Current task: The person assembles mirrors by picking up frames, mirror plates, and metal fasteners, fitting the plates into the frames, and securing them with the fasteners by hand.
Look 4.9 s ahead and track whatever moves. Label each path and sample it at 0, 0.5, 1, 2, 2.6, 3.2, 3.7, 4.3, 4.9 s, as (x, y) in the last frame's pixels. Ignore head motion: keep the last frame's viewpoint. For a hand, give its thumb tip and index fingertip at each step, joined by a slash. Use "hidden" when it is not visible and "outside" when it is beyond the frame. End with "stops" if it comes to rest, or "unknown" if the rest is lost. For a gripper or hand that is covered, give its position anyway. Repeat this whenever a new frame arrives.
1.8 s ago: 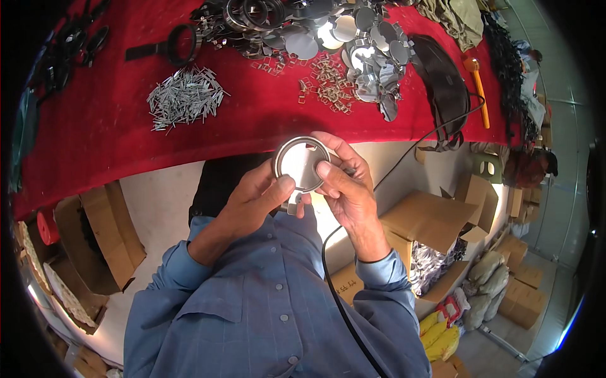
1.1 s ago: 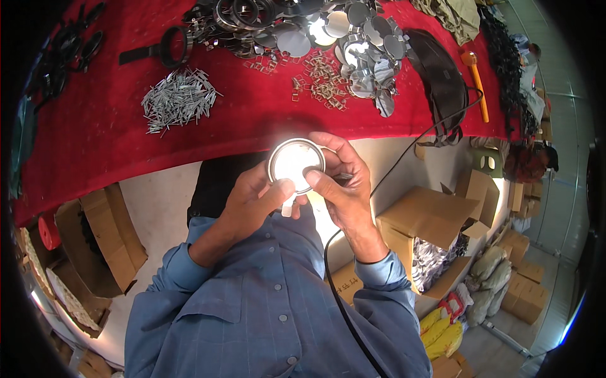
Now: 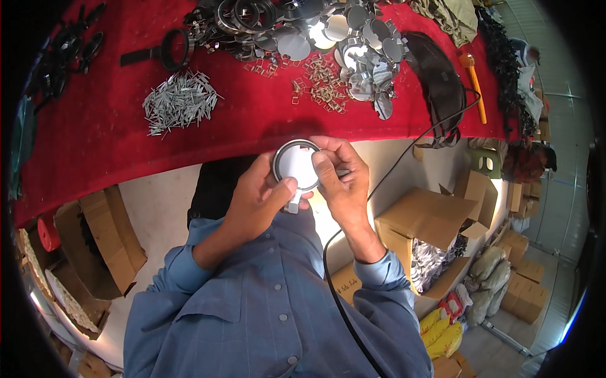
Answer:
black ring frame with handle: (298, 167) (277, 163) (253, 115) (271, 126) (271, 125) (235, 184) (216, 184) (212, 185) (245, 123)
round shiny plate with tab: (298, 166) (277, 158) (253, 105) (268, 113) (274, 114) (238, 173) (218, 173) hidden hidden
small dark metal tool: (342, 173) (332, 151) (315, 116) (316, 139) (331, 133) (281, 108) hidden hidden (300, 126)
small wire spring clip: hidden hidden (300, 99) (275, 118) (271, 114) (234, 180) (216, 184) hidden hidden
left hand: (293, 181)/(298, 160) (270, 199)/(281, 175) (254, 137)/(259, 119) (263, 118)/(271, 107) (253, 111)/(271, 106) (220, 182)/(236, 169) (201, 190)/(217, 172) (186, 186)/(206, 169) (221, 115)/(234, 105)
right hand: (316, 154)/(314, 140) (303, 139)/(297, 131) (304, 106)/(302, 92) (288, 121)/(281, 107) (298, 116)/(297, 99) (262, 100)/(259, 90) (233, 91)/(240, 89) (288, 108)/(286, 98) (297, 125)/(299, 115)

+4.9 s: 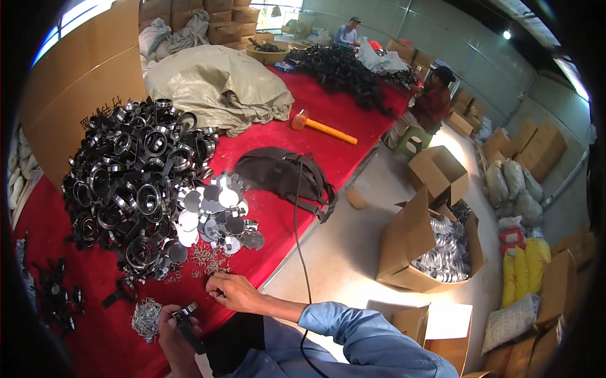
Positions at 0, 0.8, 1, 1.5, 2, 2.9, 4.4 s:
small dark metal tool: (219, 294) (228, 287) (229, 286) (226, 287) (228, 286) (231, 283) (215, 316)
thin silver pin: hidden hidden hidden hidden hidden (209, 286) (192, 312)
left hand: (169, 318)/(174, 308) (173, 311)/(177, 302) (174, 311)/(177, 302) (173, 311)/(177, 301) (170, 311)/(178, 301) (183, 310)/(186, 300) (188, 316)/(185, 306)
right hand: (217, 294)/(213, 289) (216, 289)/(217, 285) (217, 288)/(217, 284) (218, 289)/(216, 284) (219, 289)/(218, 287) (212, 286)/(211, 282) (202, 309)/(195, 308)

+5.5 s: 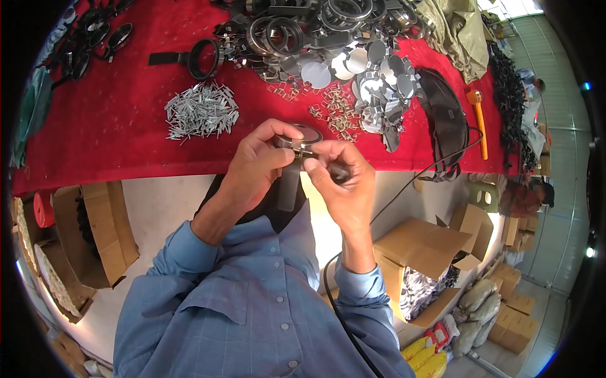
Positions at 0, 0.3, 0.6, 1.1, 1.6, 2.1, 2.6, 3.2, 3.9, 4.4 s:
black ring frame with handle: (298, 144) (287, 139) (280, 125) (259, 131) (274, 141) (276, 133) (124, 96) hidden hidden hidden
round shiny plate with tab: (301, 133) (291, 129) (280, 119) (260, 128) (279, 139) (279, 128) hidden hidden hidden hidden
small dark metal tool: (338, 173) (345, 158) (322, 155) (302, 164) (303, 169) (303, 174) (296, 170) (341, 155) hidden hidden
thin silver pin: (308, 152) (301, 150) (293, 149) (291, 158) hidden hidden hidden hidden hidden hidden
black ring frame with handle: (200, 60) (200, 60) (200, 60) (200, 60) (200, 60) (200, 60) (200, 60) (199, 51) (259, 119) (278, 120)
left hand: (292, 155)/(297, 136) (281, 151)/(285, 132) (283, 153)/(283, 133) (291, 181)/(273, 153) (293, 173)/(299, 155) (290, 177)/(293, 145) (143, 95)/(125, 70) (185, 74)/(197, 47) (248, 141)/(256, 130) (265, 135)/(279, 129)
right hand: (310, 162)/(315, 152) (335, 160)/(332, 148) (314, 157)/(316, 144) (269, 178)/(304, 156) (288, 187)/(302, 174) (280, 174)/(302, 158) (281, 168)/(289, 156) (339, 155)/(343, 144) (379, 129)/(392, 122) (372, 125)/(382, 114)

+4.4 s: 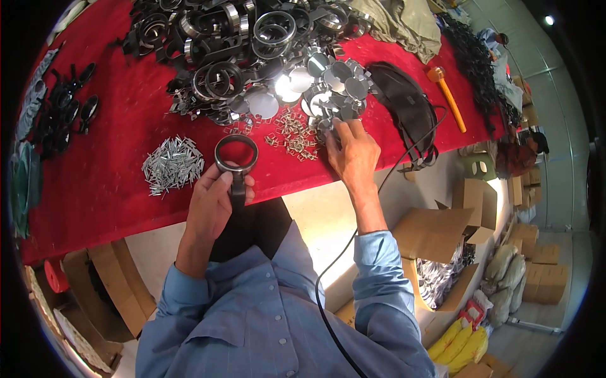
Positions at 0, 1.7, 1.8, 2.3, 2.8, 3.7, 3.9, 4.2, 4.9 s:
small dark metal tool: hidden (286, 195) (288, 194) (283, 199) (290, 197) (304, 193) (291, 186) (269, 157) (261, 156)
black ring frame with handle: (236, 158) (244, 170) (243, 170) (242, 171) (240, 178) (261, 196) (254, 196) (229, 190) (216, 181)
round shiny plate with tab: hidden (248, 161) (247, 160) (244, 163) (239, 174) (260, 193) (253, 192) (228, 184) (215, 175)
left hand: (229, 173)/(241, 164) (251, 191)/(253, 176) (251, 191)/(253, 176) (251, 192)/(251, 179) (225, 182)/(241, 176) (254, 217)/(249, 177) (245, 228)/(250, 201) (225, 215)/(229, 197) (211, 205)/(214, 189)
right hand: (330, 136)/(336, 122) (273, 185)/(272, 179) (274, 184)/(273, 179) (268, 189)/(268, 184) (253, 219)/(255, 210) (276, 184)/(271, 176) (267, 178)/(259, 179) (254, 152)/(255, 135) (248, 152)/(251, 140)

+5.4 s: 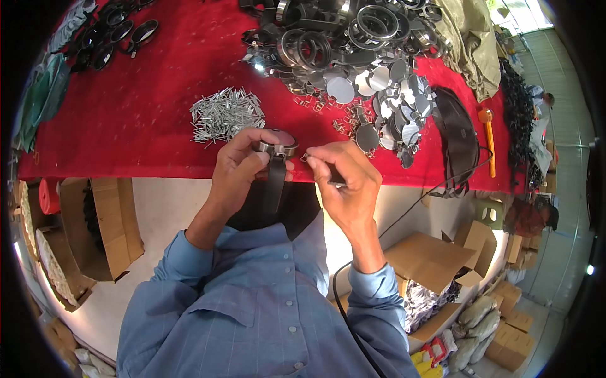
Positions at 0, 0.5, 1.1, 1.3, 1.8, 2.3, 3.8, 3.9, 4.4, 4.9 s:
small dark metal tool: (336, 180) (327, 187) (256, 156) (263, 157) (282, 162) (304, 167) (294, 185) (295, 185) (299, 181) (292, 163)
black ring frame with handle: (276, 150) (289, 163) (179, 180) (154, 177) (176, 163) (230, 157) (246, 143) (247, 143) (244, 141) (230, 132)
round shiny plate with tab: (277, 139) (290, 152) (181, 168) (154, 165) (179, 152) (236, 146) (246, 135) (247, 135) (244, 132) (231, 128)
small wire spring clip: (305, 157) (292, 160) (174, 185) (148, 180) (171, 163) hidden hidden hidden hidden hidden
thin silver pin: hidden hidden hidden hidden hidden (263, 152) (251, 165) (251, 165) (252, 162) (269, 161)
left hand: (264, 156)/(275, 141) (281, 167)/(290, 149) (162, 191)/(170, 168) (138, 189)/(144, 167) (158, 171)/(167, 152) (214, 165)/(218, 147) (240, 168)/(237, 144) (240, 168)/(236, 145) (239, 165)/(238, 142) (254, 176)/(245, 152)
right hand: (315, 159)/(315, 150) (306, 168)/(304, 157) (243, 146)/(239, 138) (218, 148)/(215, 142) (249, 149)/(245, 134) (272, 154)/(273, 146) (261, 170)/(264, 168) (262, 170)/(265, 167) (271, 173)/(283, 151) (272, 174)/(282, 154)

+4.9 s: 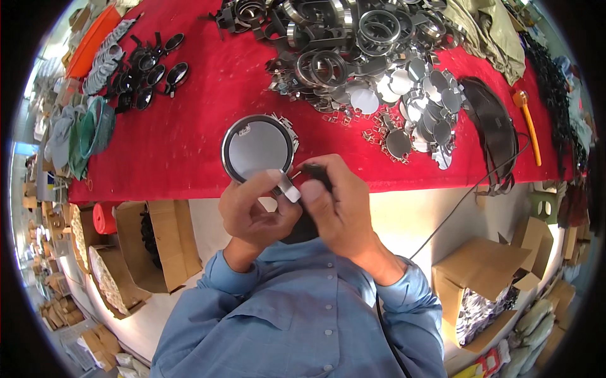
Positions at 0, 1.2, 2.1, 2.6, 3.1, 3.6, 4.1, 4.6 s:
small dark metal tool: (316, 175) (312, 173) (392, 165) (401, 160) (412, 154) (381, 168) (381, 175) (375, 204)
black ring frame with handle: (259, 154) (258, 162) (153, 69) hidden hidden hidden hidden hidden
round shiny plate with tab: (398, 143) (398, 143) (399, 141) (382, 117) (382, 125) (351, 149) (350, 152) (346, 148)
black ring frame with handle: (325, 69) (325, 69) (325, 69) (320, 68) (283, 66) (222, 95) (214, 114) (328, 164)
left hand: (286, 190)/(270, 170) (299, 191)/(282, 175) (159, 77)/(154, 59) (303, 67)/(290, 56) (263, 61)/(266, 41) (207, 104)/(204, 89) (213, 126)/(202, 124) (332, 207)/(336, 170)
right hand: (297, 187)/(308, 168) (287, 191)/(307, 160) (386, 165)/(393, 154) (378, 119)/(391, 116) (395, 139)/(396, 136) (366, 163)/(369, 158) (369, 167)/(373, 164) (363, 190)/(364, 177)

